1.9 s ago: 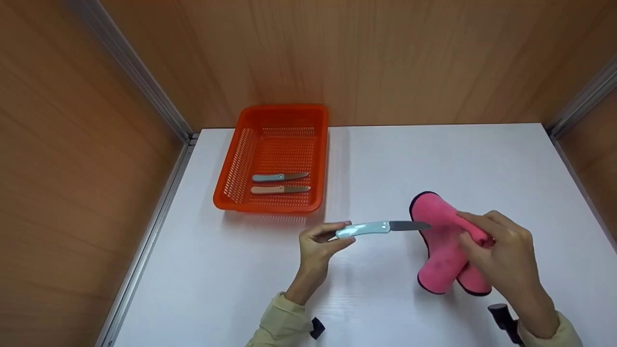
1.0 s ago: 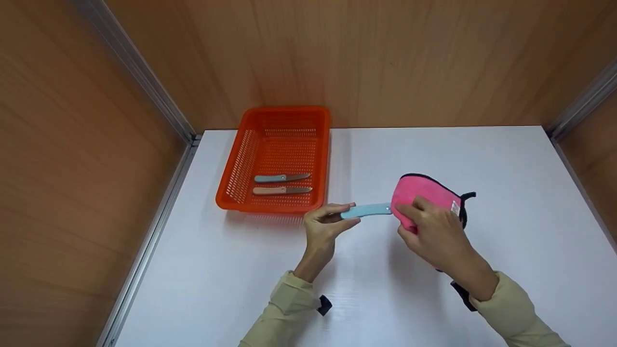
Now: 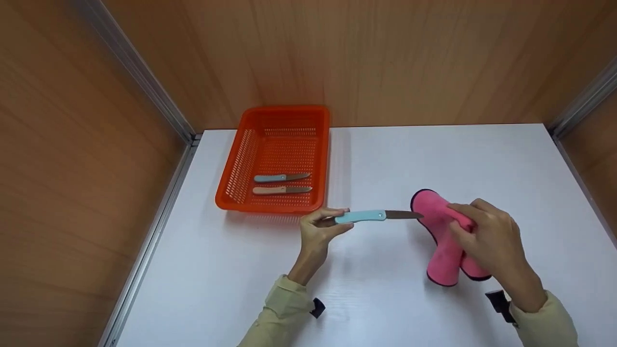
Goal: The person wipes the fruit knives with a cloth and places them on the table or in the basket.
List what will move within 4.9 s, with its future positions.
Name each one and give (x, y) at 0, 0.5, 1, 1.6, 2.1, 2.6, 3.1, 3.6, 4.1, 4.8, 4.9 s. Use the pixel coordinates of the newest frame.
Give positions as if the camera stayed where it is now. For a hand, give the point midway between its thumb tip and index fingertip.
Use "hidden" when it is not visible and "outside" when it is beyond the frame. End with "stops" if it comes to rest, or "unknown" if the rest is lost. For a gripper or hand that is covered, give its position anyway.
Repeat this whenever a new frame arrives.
light blue fruit knife: (380, 215) (384, 221) (386, 222) (380, 220) (379, 220) (377, 218) (387, 227) stops
pink cloth with black trim: (449, 237) (438, 227) (428, 215) (428, 247) (440, 247) (443, 245) (430, 226) (426, 213) (425, 236) (441, 234) (435, 234)
left hand: (345, 218) (350, 224) (356, 224) (346, 223) (342, 225) (345, 224) (354, 230) stops
right hand: (450, 216) (445, 208) (402, 235) (428, 231) (440, 228) (448, 225) (438, 212) (405, 236) (423, 237) (452, 217) (446, 218)

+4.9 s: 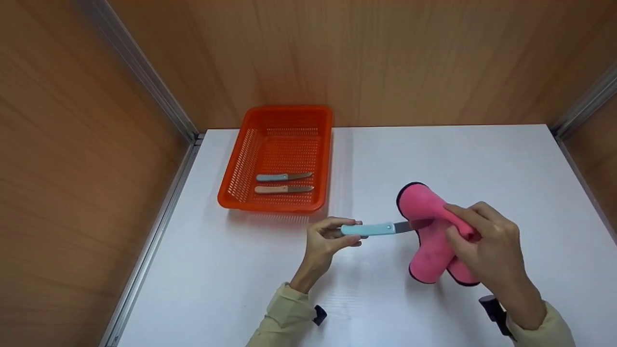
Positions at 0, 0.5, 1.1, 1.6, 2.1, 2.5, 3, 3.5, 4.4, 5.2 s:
light blue fruit knife: (387, 228) (391, 232) (384, 231) (375, 229) (380, 231) (383, 231) (377, 232) (371, 227) (385, 227) (373, 219)
pink cloth with black trim: (436, 233) (436, 219) (425, 233) (441, 244) (430, 237) (426, 218) (417, 239) (446, 246) (430, 213) (426, 250)
left hand: (354, 230) (359, 232) (349, 231) (340, 230) (346, 233) (350, 232) (343, 232) (339, 229) (354, 228) (337, 222)
right hand: (447, 218) (407, 240) (420, 239) (444, 226) (438, 220) (399, 241) (414, 240) (451, 227) (399, 234) (434, 228)

